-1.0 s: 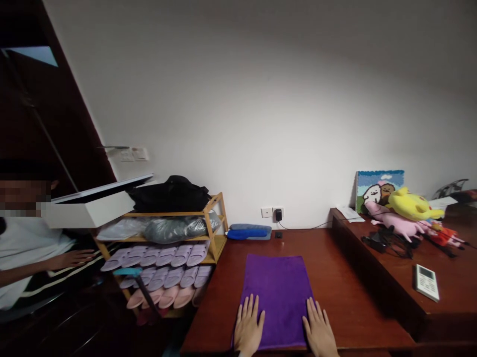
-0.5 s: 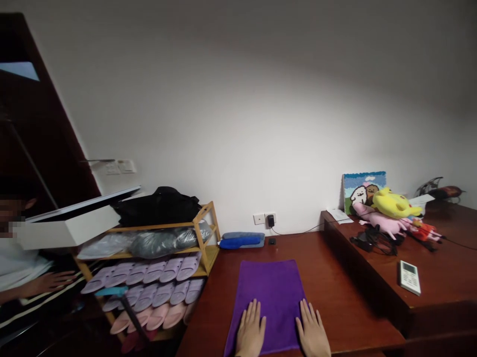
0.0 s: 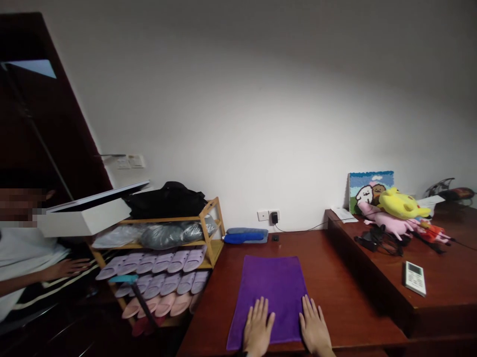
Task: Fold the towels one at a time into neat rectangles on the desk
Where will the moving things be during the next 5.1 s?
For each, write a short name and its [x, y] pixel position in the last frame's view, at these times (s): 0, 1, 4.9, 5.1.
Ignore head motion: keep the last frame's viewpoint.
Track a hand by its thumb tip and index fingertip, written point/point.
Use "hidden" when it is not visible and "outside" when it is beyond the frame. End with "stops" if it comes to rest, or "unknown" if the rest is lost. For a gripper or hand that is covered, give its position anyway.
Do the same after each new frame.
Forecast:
bright blue towel: [244, 237] [244, 237] hidden [286, 322]
left hand: [272, 316]/[267, 300] [243, 325]/[235, 309] [226, 311]/[230, 295] [252, 326]/[258, 306]

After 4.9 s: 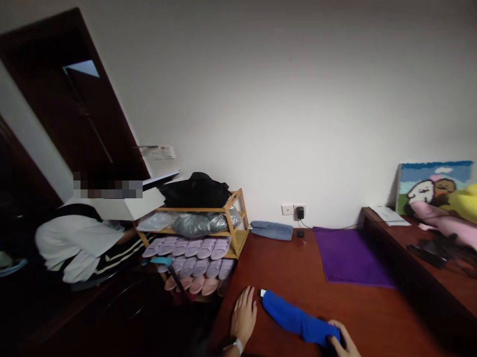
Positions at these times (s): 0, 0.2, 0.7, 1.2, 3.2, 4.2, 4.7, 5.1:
bright blue towel: hidden [318, 329] [334, 334] [338, 346] [310, 317] [306, 307] stops
left hand: [252, 304]/[255, 288] [280, 326]/[285, 305] [313, 351]/outside outside [224, 312]/[226, 325] [255, 289]/[259, 286] [246, 275]/[246, 267] [247, 277]/[247, 267]

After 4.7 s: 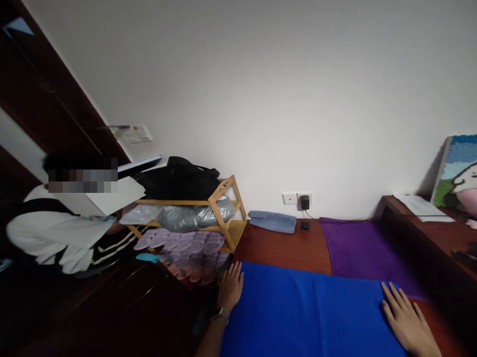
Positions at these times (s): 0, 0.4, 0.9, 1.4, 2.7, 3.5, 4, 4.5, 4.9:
right hand: [383, 305]/[383, 285] [380, 300]/[381, 282] [285, 290]/[288, 272] [384, 293]/[386, 277] [386, 291]/[391, 277] [294, 285]/[295, 267] [363, 291]/[366, 275] [381, 290]/[382, 273] [279, 288]/[283, 270]

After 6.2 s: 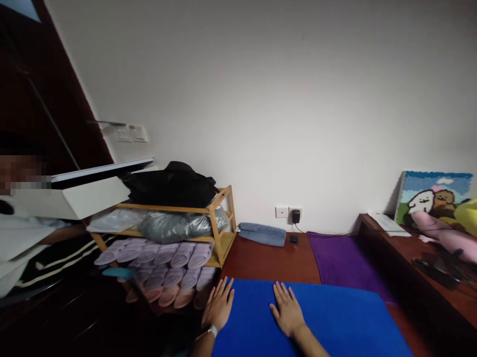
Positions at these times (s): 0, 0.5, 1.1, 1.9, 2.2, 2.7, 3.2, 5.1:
bright blue towel: [304, 322] [304, 322] [304, 322] [304, 322] [304, 322] [304, 322] [304, 322] [258, 349]
left hand: [232, 291]/[232, 278] [233, 290]/[233, 277] [233, 290]/[233, 277] [235, 318]/[236, 299] [230, 343]/[230, 318] [230, 341]/[229, 315] [227, 338]/[227, 316] outside
right hand: [271, 302]/[274, 284] [373, 309]/[376, 294] [279, 314]/[281, 295] [312, 341]/[310, 313] [286, 351]/[286, 323] outside/[404, 341] outside/[405, 342] [243, 275]/[239, 274]

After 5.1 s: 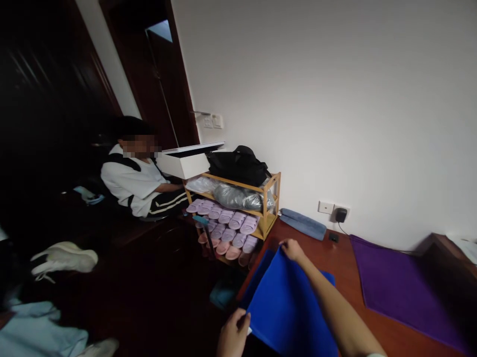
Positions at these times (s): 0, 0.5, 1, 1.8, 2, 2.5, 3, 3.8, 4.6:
bright blue towel: [291, 307] [288, 298] [281, 298] outside outside outside [332, 297] [315, 306] [315, 306]
right hand: [283, 248]/[279, 246] [268, 254]/[264, 254] [295, 246]/[293, 242] outside outside outside [352, 244]/[346, 242] [355, 328]/[351, 308] [345, 300]/[348, 286]

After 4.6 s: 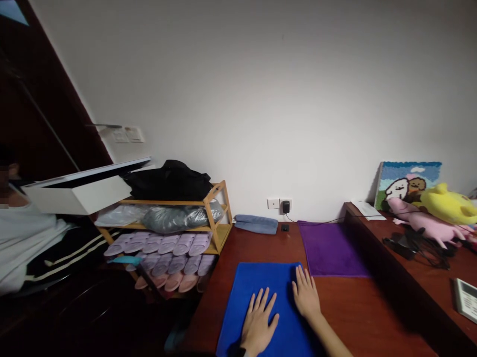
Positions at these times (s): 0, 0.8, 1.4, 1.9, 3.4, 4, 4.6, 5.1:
left hand: [277, 315]/[277, 293] [283, 274]/[282, 263] [256, 271]/[254, 260] stops

